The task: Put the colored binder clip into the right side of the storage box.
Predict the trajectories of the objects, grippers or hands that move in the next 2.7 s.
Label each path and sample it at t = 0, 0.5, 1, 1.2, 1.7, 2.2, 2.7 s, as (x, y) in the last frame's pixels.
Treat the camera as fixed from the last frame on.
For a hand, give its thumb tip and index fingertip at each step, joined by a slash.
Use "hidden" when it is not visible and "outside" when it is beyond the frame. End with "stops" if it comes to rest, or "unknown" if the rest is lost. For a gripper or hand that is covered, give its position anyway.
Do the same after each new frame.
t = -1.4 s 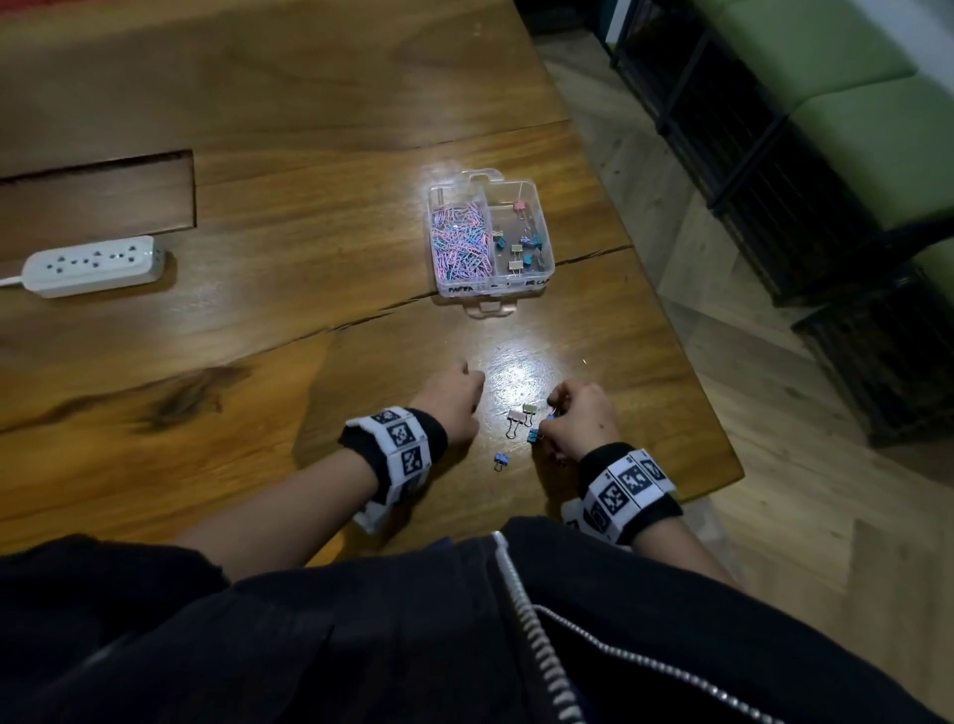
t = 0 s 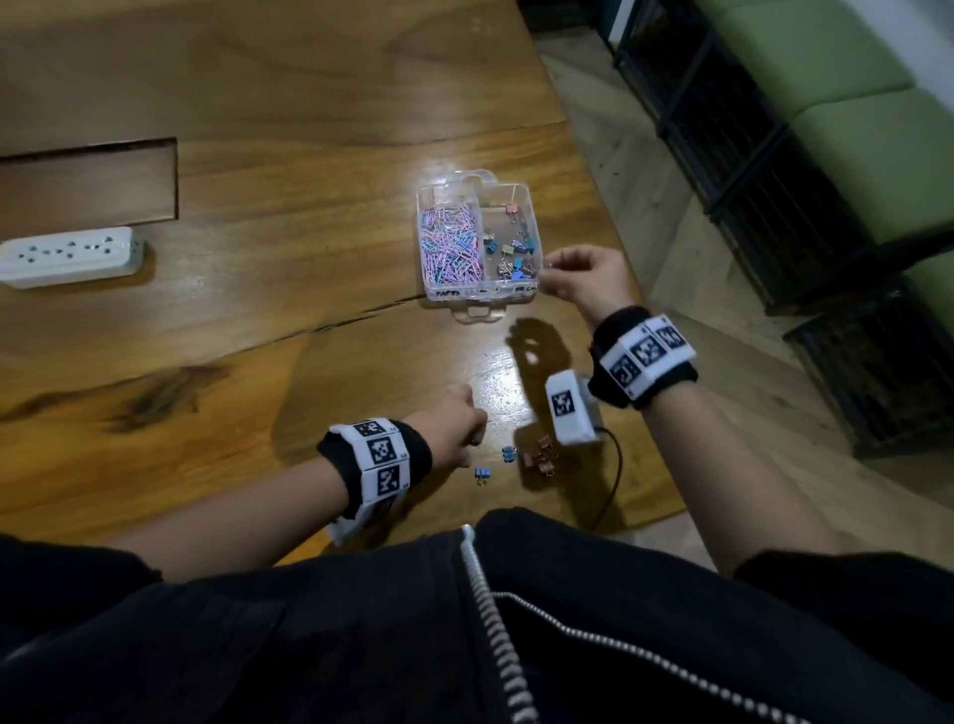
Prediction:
blue binder clip: (481, 473) (481, 473) (481, 473) (483, 467) (487, 451) (491, 435) hidden
teal binder clip: (508, 454) (508, 454) (508, 454) (508, 454) (508, 454) (508, 454) (502, 480)
left hand: (469, 454)/(477, 443) (503, 338)/(502, 325) (526, 371)/(535, 355) (497, 500)/(529, 451) (511, 472)/(520, 465) (492, 422)/(503, 432) (512, 481)/(507, 468)
right hand: (540, 282)/(543, 270) (564, 379)/(553, 365) (538, 473)/(536, 427) (540, 467)/(541, 445) (566, 447)/(560, 433) (556, 444)/(554, 450) (522, 455)/(531, 452)

